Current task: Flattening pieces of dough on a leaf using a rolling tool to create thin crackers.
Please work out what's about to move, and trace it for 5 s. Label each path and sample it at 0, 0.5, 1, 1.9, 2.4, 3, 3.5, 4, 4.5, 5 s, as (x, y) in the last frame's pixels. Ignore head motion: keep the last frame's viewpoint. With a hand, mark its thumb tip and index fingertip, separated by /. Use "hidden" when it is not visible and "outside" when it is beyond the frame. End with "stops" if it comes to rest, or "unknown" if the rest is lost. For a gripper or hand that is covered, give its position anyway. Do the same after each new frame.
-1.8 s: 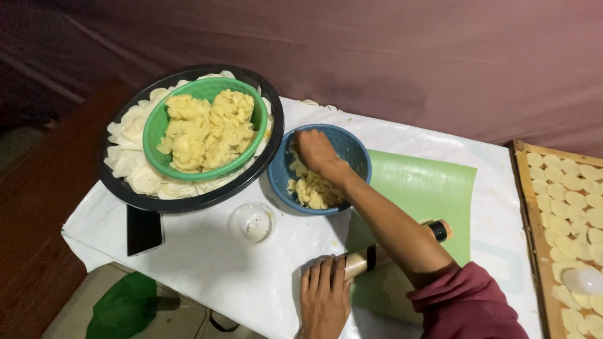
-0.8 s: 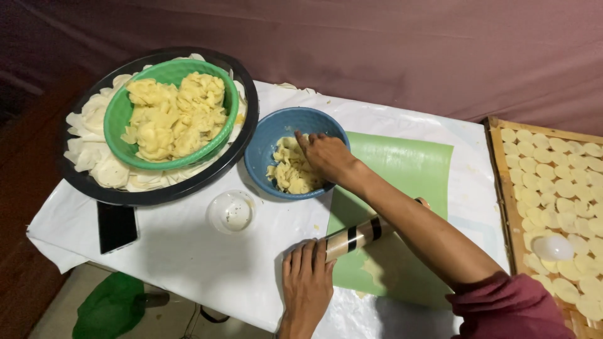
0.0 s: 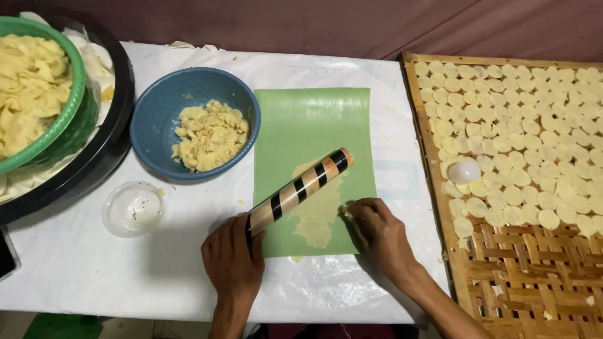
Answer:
black-striped rolling pin: (290, 196) (336, 198) (356, 216) (347, 206) (347, 211) (345, 213) (347, 250) (345, 227) (344, 264) (338, 237)
small piece of yellow dough: (347, 215) (342, 226) stops
left hand: (258, 229)/(244, 214) (297, 231)/(286, 210) (317, 229)/(325, 208) (324, 192)/(308, 164) (325, 203)/(309, 167) (320, 200)/(308, 170) (311, 276)/(308, 242) (318, 220)/(307, 187) (314, 278)/(301, 269) (316, 250)/(317, 223)
right hand: (353, 221)/(350, 209) (363, 261)/(361, 244) (368, 215)/(369, 193) (354, 181)/(360, 154) (353, 193)/(363, 164) (348, 201)/(365, 166) (360, 275)/(369, 241) (354, 223)/(367, 187) (375, 280)/(360, 263) (370, 257)/(362, 230)

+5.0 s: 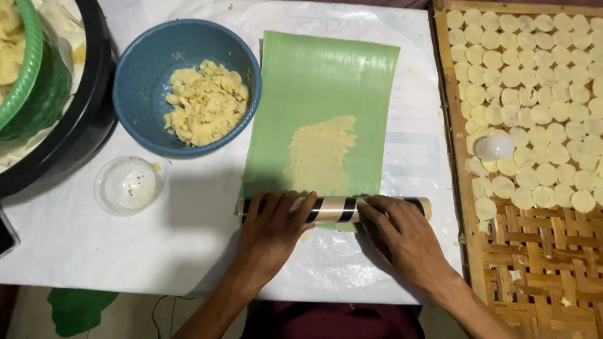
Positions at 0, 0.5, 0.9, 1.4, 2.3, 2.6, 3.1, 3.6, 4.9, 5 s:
black-striped rolling pin: (336, 210) (330, 162) (339, 162) (340, 160) (341, 158) (339, 158) (338, 159) (338, 156) (359, 189) (360, 189)
left hand: (313, 224)/(313, 196) (309, 137)/(299, 103) (310, 147)/(301, 100) (309, 144)/(303, 96) (314, 141)/(302, 111) (308, 137)/(298, 123) (301, 135)/(300, 144) (316, 133)/(304, 104) (356, 200)/(378, 172) (356, 201)/(378, 174)
right hand: (371, 231)/(364, 203) (350, 141)/(351, 111) (237, 84)/(233, 74) (222, 82)/(217, 69) (232, 100)/(240, 103) (231, 97)/(242, 96) (230, 93)/(232, 84) (372, 172)/(373, 162) (398, 231)/(380, 200) (390, 229)/(381, 202)

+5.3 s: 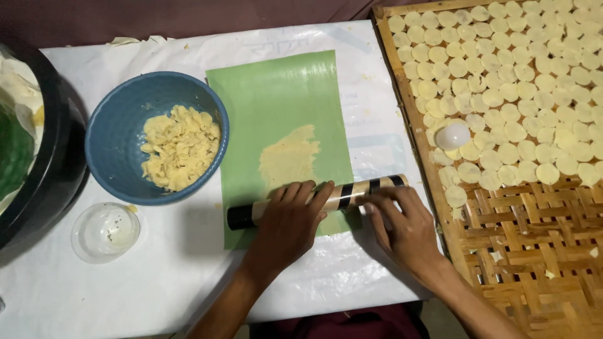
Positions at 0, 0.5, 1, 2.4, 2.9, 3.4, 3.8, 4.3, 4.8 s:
black-striped rolling pin: (318, 201) (307, 195) (302, 183) (310, 208) (313, 233) (317, 225) (324, 250) (337, 253) (333, 224)
left hand: (323, 217)/(334, 184) (322, 181)/(309, 153) (319, 157)/(302, 131) (320, 188)/(299, 157) (332, 247)/(312, 211) (334, 235)/(311, 198) (335, 280)/(326, 257) (330, 276)/(317, 243) (314, 267)/(302, 242)
right hand: (366, 207)/(363, 200) (337, 160)/(339, 132) (337, 137)/(344, 111) (335, 177)/(346, 138) (357, 236)/(362, 198) (357, 224)/(362, 186) (394, 268)/(373, 243) (380, 273)/(382, 253) (366, 235)/(361, 227)

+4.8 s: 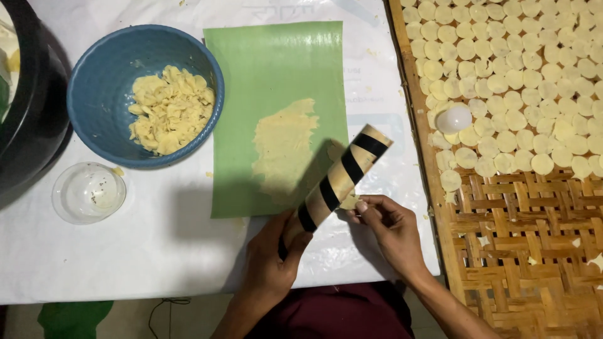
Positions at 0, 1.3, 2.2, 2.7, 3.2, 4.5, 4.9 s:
black-striped rolling pin: (328, 195) (307, 186) (311, 224) (317, 246) (300, 196) (290, 188) (292, 211)
left hand: (305, 236)/(295, 211) (306, 173)/(292, 143) (320, 253)/(305, 215) (315, 255)/(311, 234) (273, 246)/(274, 213) (273, 232)/(269, 205) (291, 228)/(290, 195)
right hand: (361, 208)/(355, 200) (341, 141)/(341, 109) (363, 226)/(369, 189) (379, 243)/(376, 224) (361, 197)/(349, 168) (330, 191)/(328, 184) (410, 203)/(395, 203)

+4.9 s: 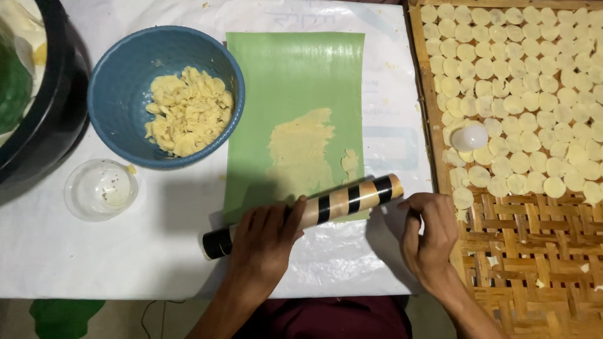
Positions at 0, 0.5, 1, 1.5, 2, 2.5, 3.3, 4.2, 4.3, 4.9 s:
black-striped rolling pin: (303, 215) (298, 201) (290, 192) (286, 183) (286, 180) (295, 177) (289, 152) (322, 191) (323, 191) (310, 193)
small piece of yellow dough: hidden hidden hidden hidden hidden (211, 96) (351, 185) hidden hidden (331, 204)
left hand: (301, 231)/(302, 199) (297, 202)/(290, 170) (304, 187)/(282, 149) (280, 193)/(265, 171) (271, 188)/(262, 183) (290, 198)/(266, 176) (272, 188)/(259, 171) (316, 209)/(317, 177) (317, 208)/(317, 177) (309, 207)/(305, 170)
right hand: (420, 212)/(405, 211) (342, 185)/(345, 150) (334, 171)/(342, 133) (304, 140)/(302, 116) (198, 105)/(189, 100) (212, 91)/(205, 86) (359, 191)/(351, 175) (353, 226)/(342, 196) (345, 225)/(340, 198) (339, 176)/(344, 140)

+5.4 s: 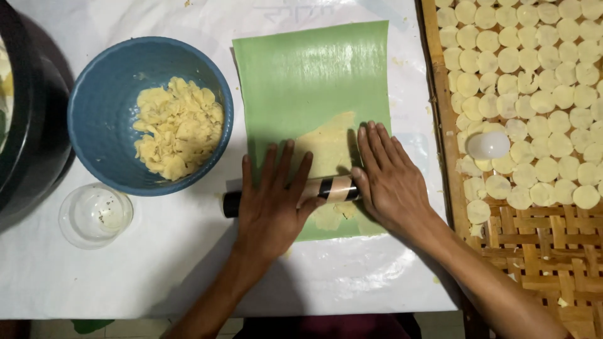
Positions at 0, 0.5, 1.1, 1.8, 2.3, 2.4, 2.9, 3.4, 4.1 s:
black-striped rolling pin: (318, 190) (318, 188) (320, 187) (324, 206) (320, 216) (321, 205) (323, 199) (323, 178) (326, 193)
left hand: (323, 198)/(310, 154) (320, 161)/(301, 125) (326, 172)/(308, 138) (332, 217)/(329, 190) (333, 232)/(325, 192) (340, 213)/(325, 169) (340, 194)/(322, 152) (331, 153)/(309, 115) (334, 178)/(316, 138)
right hand: (355, 171)/(360, 130) (343, 154)/(356, 110) (348, 169)/(356, 128) (358, 210)/(362, 171) (354, 214)/(363, 173) (355, 192)/(359, 152) (354, 179)/(364, 136) (360, 135)/(370, 96) (357, 150)/(375, 117)

